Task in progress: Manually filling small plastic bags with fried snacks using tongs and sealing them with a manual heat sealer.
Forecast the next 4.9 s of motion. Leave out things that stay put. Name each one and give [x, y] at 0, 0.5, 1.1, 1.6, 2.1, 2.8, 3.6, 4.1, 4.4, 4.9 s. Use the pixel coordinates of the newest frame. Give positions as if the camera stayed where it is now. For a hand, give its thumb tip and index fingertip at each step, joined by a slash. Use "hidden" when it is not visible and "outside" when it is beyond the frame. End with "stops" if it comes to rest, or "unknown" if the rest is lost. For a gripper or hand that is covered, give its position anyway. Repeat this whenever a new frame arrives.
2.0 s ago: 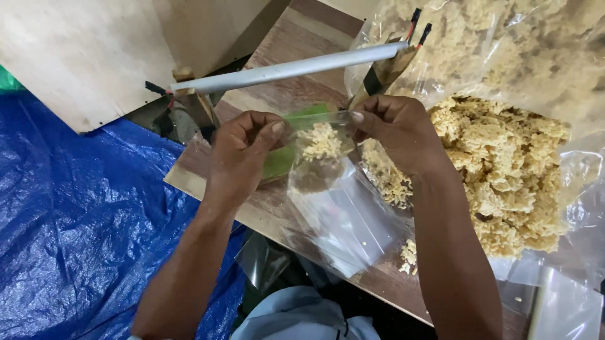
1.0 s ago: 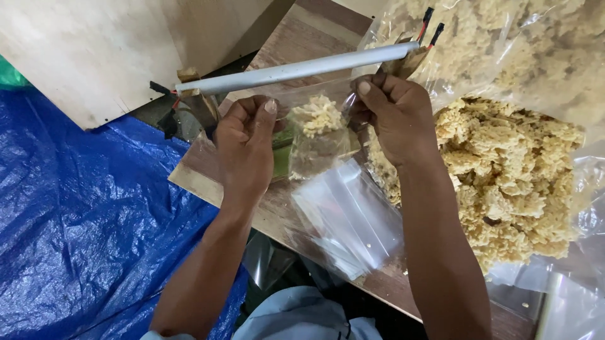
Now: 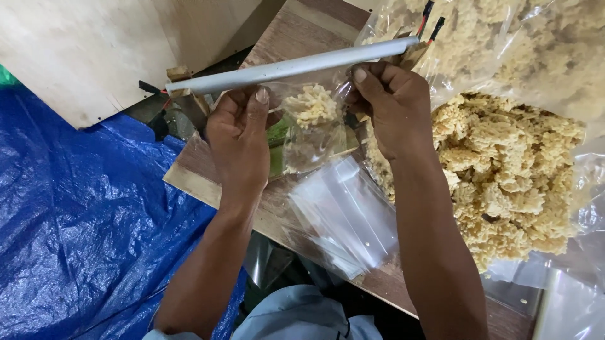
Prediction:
small clear bag of fried snacks: [313, 123] [331, 162] [366, 232] [345, 220] [322, 190] [349, 196] [411, 252] hidden hidden hidden
left hand: [262, 94]/[265, 84] [293, 140]/[290, 127] [348, 207]/[347, 212] [300, 178]/[302, 187] [285, 164]/[287, 165] [323, 177]/[327, 161] [383, 220]/[383, 195] [373, 277]/[371, 238] [371, 262]/[379, 234] [354, 254]/[358, 245]
right hand: [358, 74]/[351, 78] [382, 133]/[372, 135] [397, 212]/[395, 207] [395, 205]/[385, 180] [363, 155]/[359, 155] [377, 195]/[362, 167] [449, 228]/[447, 232] unknown

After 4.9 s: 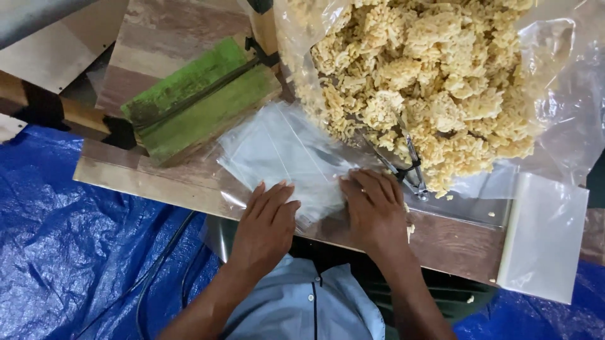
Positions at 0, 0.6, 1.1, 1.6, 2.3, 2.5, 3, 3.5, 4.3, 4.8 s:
small clear plastic snack bag: [298, 175] [293, 174] [314, 176] [314, 169] [315, 173] [318, 171] [316, 164] [316, 168] [319, 169] [320, 151]
metal tongs with black grips: [402, 167] [402, 167] [402, 167] [402, 167] [402, 167] [401, 168] [390, 159] [458, 177] [427, 182] [454, 206]
left hand: [297, 211]/[299, 202] [288, 217]/[297, 202] [299, 208]/[299, 213] [320, 223]/[310, 189] [288, 203]/[323, 184] [297, 199]/[326, 180] [320, 190]/[332, 179] [315, 193]/[324, 182] [323, 197]/[335, 185] [355, 189]/[364, 160]
right hand: [345, 192]/[339, 182] [326, 197]/[321, 194] [328, 217]/[357, 187] [327, 207]/[324, 195] [380, 189]/[391, 173] [392, 188]/[422, 158] [385, 187]/[410, 148] [454, 204]/[466, 182] [432, 195]/[438, 187] [461, 230]/[465, 211]

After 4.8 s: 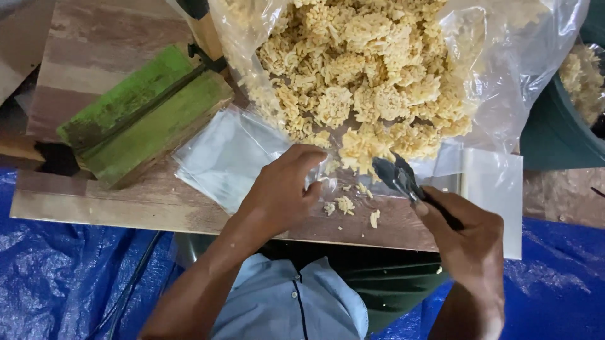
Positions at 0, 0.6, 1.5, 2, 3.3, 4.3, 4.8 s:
small clear plastic snack bag: [282, 151] [285, 152] [276, 190] [286, 155] [286, 139] [289, 145] [286, 144]
metal tongs with black grips: [411, 187] [380, 209] [357, 215] [378, 182] [395, 197] [435, 170] [435, 154]
fried snack clump: [362, 149] [332, 180] [284, 187] [289, 153] hidden [283, 148] [281, 147]
round fried snack clump: [333, 106] [333, 106] [333, 106] [333, 106] [348, 160] hidden hidden
left hand: [320, 184]/[325, 155] [319, 192]/[334, 155] [335, 210]/[346, 191] [294, 184]/[304, 172] [309, 176]/[322, 143] [322, 179]/[336, 146] [317, 182]/[334, 150]
right hand: [419, 208]/[421, 190] [389, 231]/[394, 204] [341, 213]/[337, 213] [385, 202]/[383, 187] [405, 224]/[407, 202] [411, 177]/[443, 155] [416, 167]/[437, 152]

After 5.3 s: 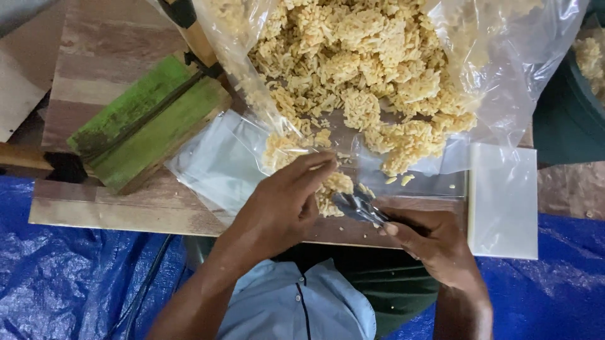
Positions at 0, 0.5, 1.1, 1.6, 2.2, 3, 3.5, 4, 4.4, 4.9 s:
small clear plastic snack bag: [285, 151] [284, 139] [297, 149] [263, 165] [258, 145] [269, 157] [247, 154] [218, 159] [213, 155] [223, 156]
metal tongs with black grips: [367, 212] [353, 199] [355, 208] [355, 205] [364, 181] [348, 177] [342, 147] [242, 185] stops
fried snack clump: [279, 151] [275, 130] [278, 134] [244, 156] hidden hidden hidden hidden hidden hidden
fried snack clump: [333, 192] [334, 173] [324, 163] [285, 166] hidden hidden hidden hidden hidden hidden
left hand: [310, 200]/[334, 161] [315, 182]/[321, 168] [342, 208]/[348, 189] [330, 203]/[347, 175] [255, 163]/[265, 165] [276, 165]/[289, 126] [237, 159]/[249, 124] [193, 148]/[197, 130] [159, 131]/[145, 109] [201, 153]/[187, 138]
right hand: [384, 226]/[376, 206] [375, 215]/[367, 204] [360, 217]/[358, 201] [345, 216]/[348, 207] [367, 194]/[378, 169] [367, 204]/[382, 166] [350, 167]/[369, 133] [254, 145]/[231, 110] [226, 118]/[226, 109] [249, 120]/[250, 116]

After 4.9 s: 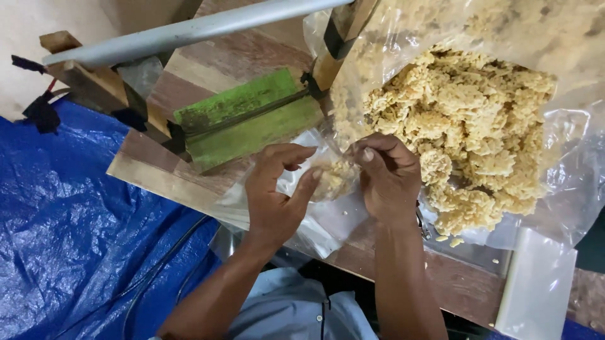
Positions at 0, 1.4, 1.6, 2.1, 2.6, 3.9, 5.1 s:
small clear plastic snack bag: [331, 176] [312, 159] [316, 164] [311, 160] [305, 168] [276, 146] [259, 109]
left hand: [318, 168]/[311, 152] [277, 134]/[282, 130] [296, 146]/[284, 117] [272, 133]/[279, 134] [256, 128]/[262, 133] [248, 118]/[250, 113] [191, 85]/[203, 87]
right hand: [362, 151]/[361, 147] [370, 136]/[367, 128] [369, 134]/[367, 127] [371, 137]/[366, 133] [359, 133]/[364, 124] [319, 118]/[315, 112] [311, 58]/[303, 66]

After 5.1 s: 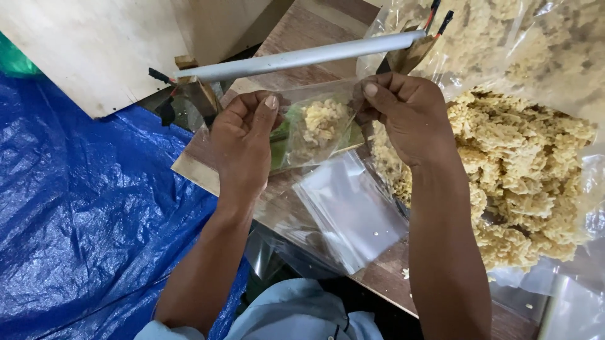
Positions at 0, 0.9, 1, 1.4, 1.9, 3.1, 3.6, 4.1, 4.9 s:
small clear plastic snack bag: [319, 123] [320, 111] [322, 110] [324, 123] [367, 192] [466, 327] hidden hidden hidden
empty clear plastic bag: hidden hidden hidden hidden hidden hidden [353, 204] [353, 204] [393, 222]
left hand: [270, 98]/[277, 100] [266, 86]/[273, 84] [267, 85]/[272, 82] [269, 98]/[275, 99] [343, 173]/[340, 173] [354, 242]/[348, 214] [362, 258]/[353, 210] [325, 270]/[333, 240] [363, 254]/[358, 241]
right hand: [368, 85]/[360, 91] [368, 70]/[359, 73] [368, 68]/[358, 71] [373, 85]/[363, 89] [418, 181]/[416, 172] [549, 328]/[532, 321] [483, 284]/[489, 272] [362, 246]/[374, 220] [395, 245]/[397, 243]

